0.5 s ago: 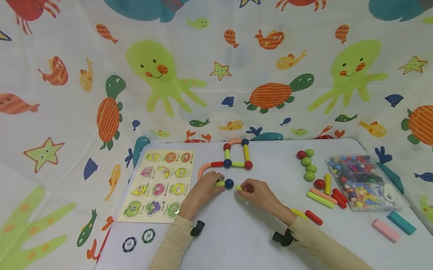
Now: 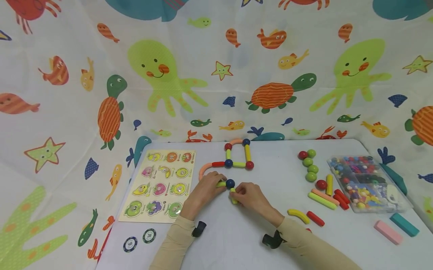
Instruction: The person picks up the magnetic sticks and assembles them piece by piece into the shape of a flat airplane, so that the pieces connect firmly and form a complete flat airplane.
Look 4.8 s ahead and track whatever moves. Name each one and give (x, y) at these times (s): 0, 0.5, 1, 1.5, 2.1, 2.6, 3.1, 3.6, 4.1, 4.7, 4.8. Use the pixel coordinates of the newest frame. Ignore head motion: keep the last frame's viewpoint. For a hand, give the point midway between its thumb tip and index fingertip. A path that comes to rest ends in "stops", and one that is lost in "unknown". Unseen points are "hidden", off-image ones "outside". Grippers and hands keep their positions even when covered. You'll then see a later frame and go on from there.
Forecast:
red magnetic ball: (321, 184) (321, 184) (321, 184) (322, 184) (323, 184) (323, 184) (307, 178) (259, 191) (237, 206) (232, 207) (232, 207)
left hand: (223, 186) (223, 185) (224, 186) (221, 183) (227, 192) stops
right hand: (229, 196) (227, 195) (238, 187) (295, 173) (317, 184) (317, 185) (302, 179) (255, 192) (232, 208) (228, 210) (228, 210)

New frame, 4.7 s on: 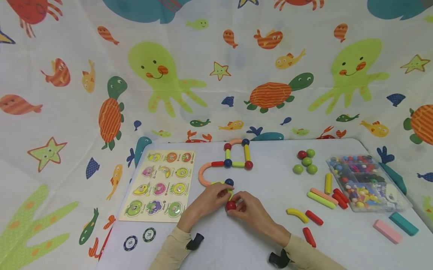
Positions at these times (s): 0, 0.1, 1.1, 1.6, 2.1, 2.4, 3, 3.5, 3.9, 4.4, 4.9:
curved yellow magnetic stick: (298, 214) (298, 214) (298, 214) (299, 214) (297, 212) (294, 206) (263, 205) (248, 211) (246, 212) stops
left hand: (229, 193) (229, 194) (231, 196) (231, 197) (231, 197) (231, 198) (231, 200) stops
right hand: (227, 209) (227, 210) (291, 200) (294, 210) (292, 215) (290, 210) (259, 208) (244, 214) (242, 215) (240, 216) (244, 211)

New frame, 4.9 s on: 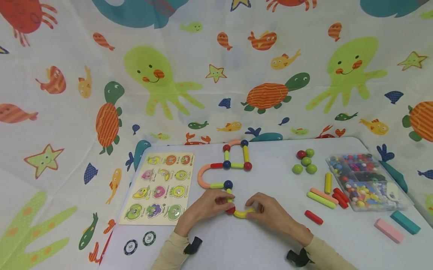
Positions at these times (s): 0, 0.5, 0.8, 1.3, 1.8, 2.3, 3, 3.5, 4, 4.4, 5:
green magnetic ball: (298, 169) (298, 169) (298, 169) (298, 168) (297, 169) (298, 169) (285, 175) (264, 199) (259, 207) (258, 207) (255, 206)
left hand: (230, 204) (230, 202) (230, 200) (235, 203) (244, 213) (246, 217) stops
right hand: (243, 212) (270, 184) (282, 175) (294, 166) (294, 168) (295, 169) (281, 176) (261, 201) (255, 209) (253, 209) (251, 209)

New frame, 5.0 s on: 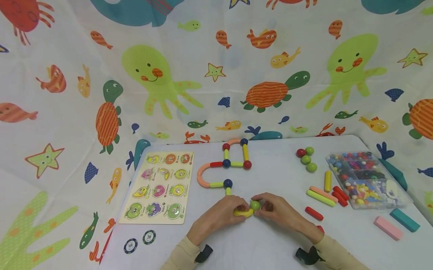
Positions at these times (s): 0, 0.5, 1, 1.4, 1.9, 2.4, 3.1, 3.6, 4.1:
long pink magnetic stick: hidden hidden (321, 190) (321, 191) (323, 188) (324, 183) (291, 178) (264, 181) (255, 185)
left hand: (244, 216) (246, 215) (247, 211) (247, 210) (247, 208) (247, 207) stops
right hand: (250, 208) (265, 200) (309, 190) (316, 194) (316, 189) (318, 181) (285, 171) (260, 176) (252, 179)

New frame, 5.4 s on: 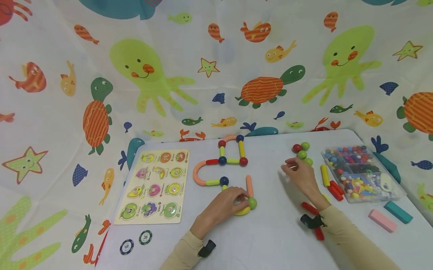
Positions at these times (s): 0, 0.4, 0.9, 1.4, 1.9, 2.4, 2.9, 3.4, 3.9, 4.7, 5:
green magnetic ball: (308, 162) (307, 163) (309, 163) (294, 165) (260, 167) (251, 169) stops
short red magnetic stick: (311, 208) (311, 208) (311, 208) (311, 208) (311, 208) (311, 208) (311, 208) (311, 208) (311, 208) (304, 205) (293, 194)
left hand: (246, 202) (246, 195) (250, 188) (250, 188) (250, 188) (250, 189) (250, 189) (227, 177) (224, 179) stops
right hand: (281, 166) (304, 161) (307, 162) (291, 165) (257, 168) (248, 170) (246, 172) (262, 170) (305, 186) (300, 208) (289, 198)

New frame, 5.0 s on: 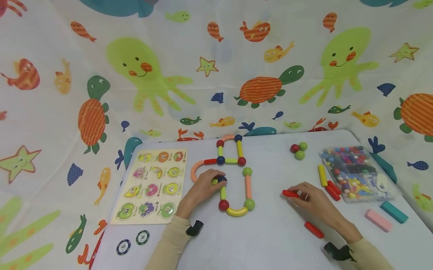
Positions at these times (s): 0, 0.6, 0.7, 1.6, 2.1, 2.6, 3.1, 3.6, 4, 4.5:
short red magnetic stick: (291, 194) (246, 176) (242, 175) (233, 179) stops
right hand: (287, 198) (241, 179) (238, 179) (229, 183) (242, 170) (239, 178) (244, 178) (279, 179) (304, 187) (312, 195)

